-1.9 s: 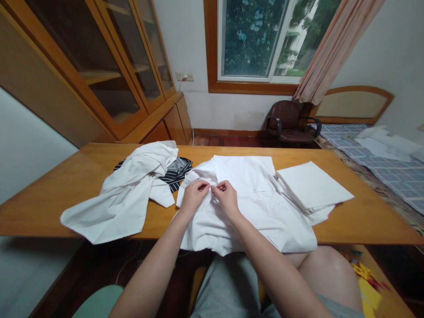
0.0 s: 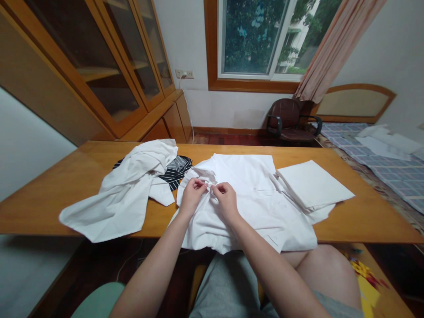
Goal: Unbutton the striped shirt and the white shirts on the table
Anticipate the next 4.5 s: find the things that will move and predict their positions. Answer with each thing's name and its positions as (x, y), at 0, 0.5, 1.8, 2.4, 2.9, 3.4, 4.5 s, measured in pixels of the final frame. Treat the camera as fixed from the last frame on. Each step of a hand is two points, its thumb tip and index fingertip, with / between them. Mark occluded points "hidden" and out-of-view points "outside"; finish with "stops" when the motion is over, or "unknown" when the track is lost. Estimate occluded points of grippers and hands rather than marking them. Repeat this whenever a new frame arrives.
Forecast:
crumpled white shirt: (244, 201) (244, 202) (245, 201) (245, 201) (237, 206) (245, 202) (244, 202)
left hand: (208, 184)/(202, 185) (210, 185)/(204, 185) (211, 186)/(206, 185) (209, 192)/(207, 191) (187, 188)/(187, 189) (207, 197)/(212, 199) (202, 184)/(199, 183)
right hand: (213, 186)/(214, 190) (212, 187)/(210, 190) (212, 190)/(214, 193) (212, 190)/(214, 192) (219, 177)/(219, 178) (213, 202)/(216, 195) (214, 197)/(208, 191)

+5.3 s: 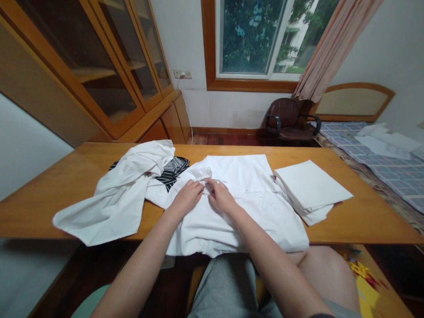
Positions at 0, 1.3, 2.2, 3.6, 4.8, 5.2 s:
crumpled white shirt: (241, 202) (241, 202) (241, 203) (235, 206) (226, 208) (227, 208)
left hand: (201, 193)/(203, 194) (205, 189)/(206, 192) (206, 190)/(206, 194) (220, 196)/(223, 191) (223, 189)/(225, 191) (223, 189)/(224, 194)
right hand: (211, 196)/(207, 181) (208, 191)/(210, 193) (209, 195)/(208, 197) (251, 173)/(247, 171) (226, 192)/(226, 195) (225, 192)/(226, 195)

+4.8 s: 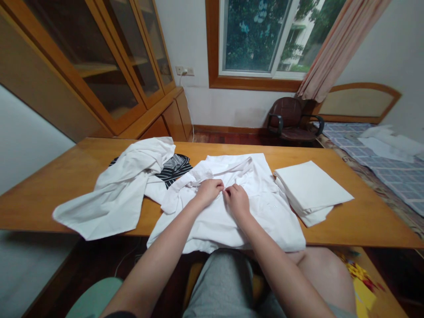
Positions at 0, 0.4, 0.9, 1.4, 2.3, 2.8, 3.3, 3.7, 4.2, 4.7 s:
crumpled white shirt: (225, 207) (226, 207) (225, 207) (225, 206) (232, 206) stops
left hand: (223, 188)/(224, 190) (222, 188)/(223, 192) (222, 188)/(223, 191) (221, 191)/(220, 193) (237, 189)/(240, 188) (241, 189)/(250, 189) (223, 168)/(225, 169) (217, 174)/(223, 170) (242, 192)/(241, 194) (241, 187)/(242, 189)
right hand: (225, 191)/(226, 194) (225, 191)/(225, 194) (224, 193)/(224, 196) (226, 191)/(226, 195) (248, 202)/(251, 195) (259, 201)/(260, 196) (261, 200)/(259, 201) (258, 202)/(256, 198) (260, 204)/(256, 199) (248, 195)/(249, 192)

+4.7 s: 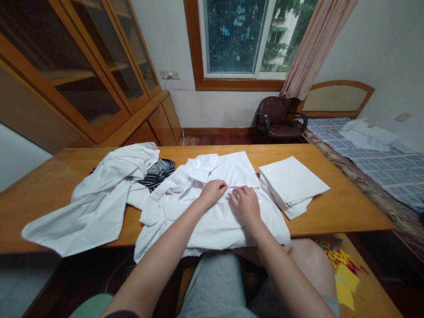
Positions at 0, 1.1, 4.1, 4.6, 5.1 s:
crumpled white shirt: (219, 208) (219, 204) (173, 205) (150, 191) (128, 178)
left hand: (226, 188)/(228, 189) (210, 174)/(212, 175) unknown
right hand: (232, 195)/(233, 192) (237, 187)/(238, 190) (180, 215)/(173, 189) (218, 210)/(213, 198) (256, 188)/(253, 184)

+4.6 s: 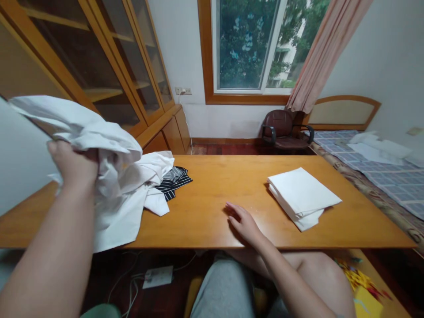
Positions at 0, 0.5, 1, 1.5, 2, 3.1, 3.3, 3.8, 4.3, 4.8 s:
crumpled white shirt: (170, 194) (152, 182) (134, 170) stops
neatly folded white shirt: (304, 191) (304, 191) (305, 189) (295, 186) (268, 188) (244, 181) (217, 192) (208, 195) (218, 193) (219, 190)
folded white shirt with rounded edge: (307, 221) (307, 221) (316, 216) (282, 207) (267, 208) (284, 202) (284, 202) (288, 196) (317, 205) (315, 208)
right hand: (230, 217)/(225, 204) (267, 196)/(264, 192) (281, 195)/(283, 195) (287, 187)/(285, 188) (255, 205)/(252, 206) (268, 174)/(270, 170) (246, 194)/(249, 181) (263, 203)/(257, 192) (275, 205)/(275, 193) (218, 220)/(218, 197)

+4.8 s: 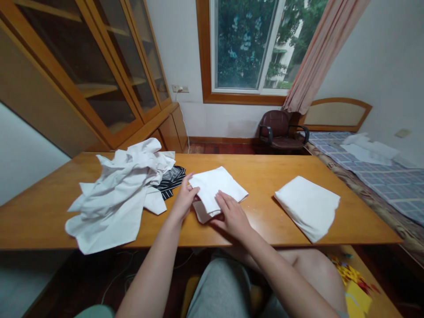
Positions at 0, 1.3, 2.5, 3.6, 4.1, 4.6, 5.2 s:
neatly folded white shirt: (217, 189) (230, 188) (227, 194) (224, 199) (220, 200) (229, 201) (218, 196)
left hand: (201, 188)/(193, 173) (198, 217)/(202, 214) (197, 206)/(198, 206) (199, 219)/(204, 215) (200, 233)/(213, 226) (204, 195)/(206, 197) (173, 192)/(172, 190)
right hand: (216, 219)/(216, 196) (270, 181)/(279, 175) (243, 214)/(237, 209) (239, 212)/(235, 205) (241, 207)/(240, 203) (256, 205)/(251, 196) (261, 206)/(255, 195)

